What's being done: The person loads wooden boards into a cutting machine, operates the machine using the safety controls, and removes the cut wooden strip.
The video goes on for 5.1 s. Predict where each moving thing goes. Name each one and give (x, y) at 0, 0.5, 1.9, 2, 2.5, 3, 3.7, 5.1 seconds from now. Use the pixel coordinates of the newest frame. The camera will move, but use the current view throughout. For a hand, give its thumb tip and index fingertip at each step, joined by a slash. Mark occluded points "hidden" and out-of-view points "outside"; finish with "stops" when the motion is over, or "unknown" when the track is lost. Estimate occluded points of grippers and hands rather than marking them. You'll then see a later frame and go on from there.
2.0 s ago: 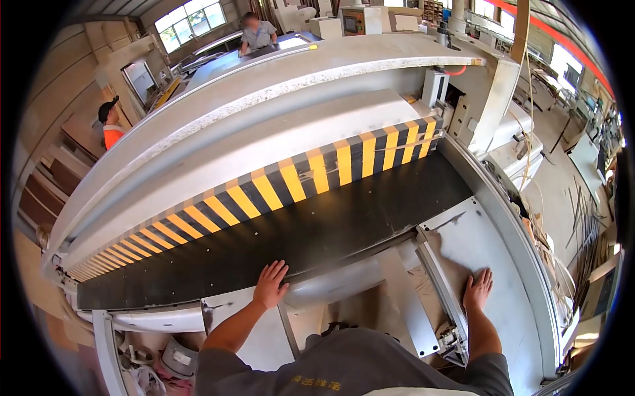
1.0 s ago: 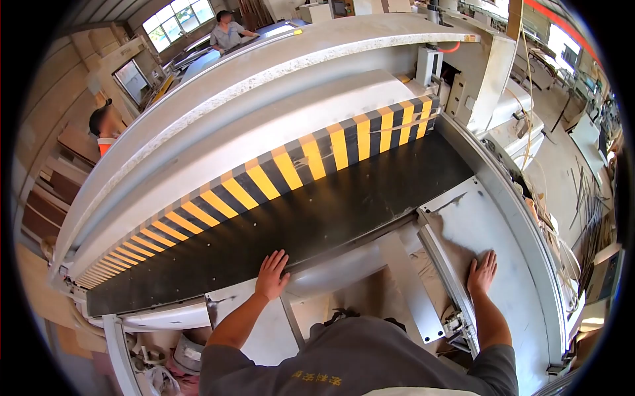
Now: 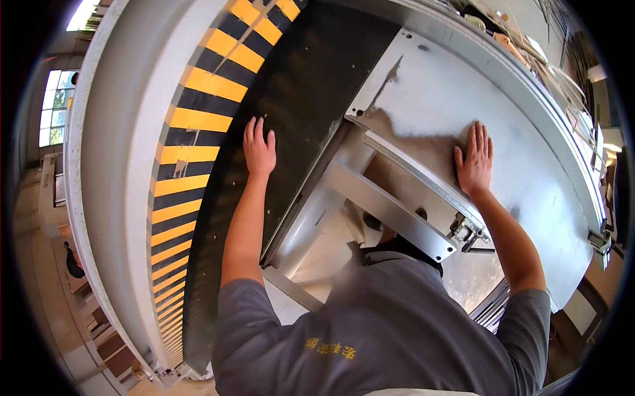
long thin dark wooden strip: hidden (221, 158) (533, 353) (575, 319) hidden hidden hidden hidden
left hand: (271, 132)/(261, 120) (261, 100)/(241, 98) unknown

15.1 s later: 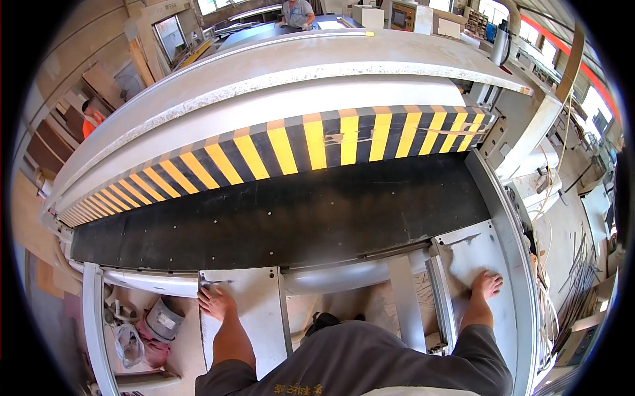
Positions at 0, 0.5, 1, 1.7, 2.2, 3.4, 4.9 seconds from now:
left hand: (215, 287)/(201, 289) (215, 288)/(201, 289) (215, 288)/(199, 289) (217, 286)/(202, 283) (224, 286)/(209, 278) (225, 285)/(212, 277) outside

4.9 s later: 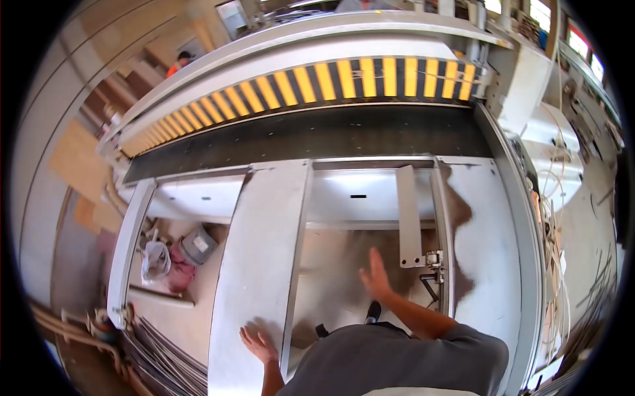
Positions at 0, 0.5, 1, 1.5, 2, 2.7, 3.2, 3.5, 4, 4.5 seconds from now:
left hand: (259, 333)/(245, 328) outside outside outside outside (150, 378)/(153, 378) (155, 341)/(158, 341) (157, 318)/(160, 320) (165, 239)/(166, 242) (165, 258)/(168, 259)
right hand: (363, 272)/(374, 250) (259, 362)/(246, 345) (233, 383)/(220, 372) (230, 369)/(225, 357) (196, 385)/(189, 375) (181, 367)/(178, 358) unknown

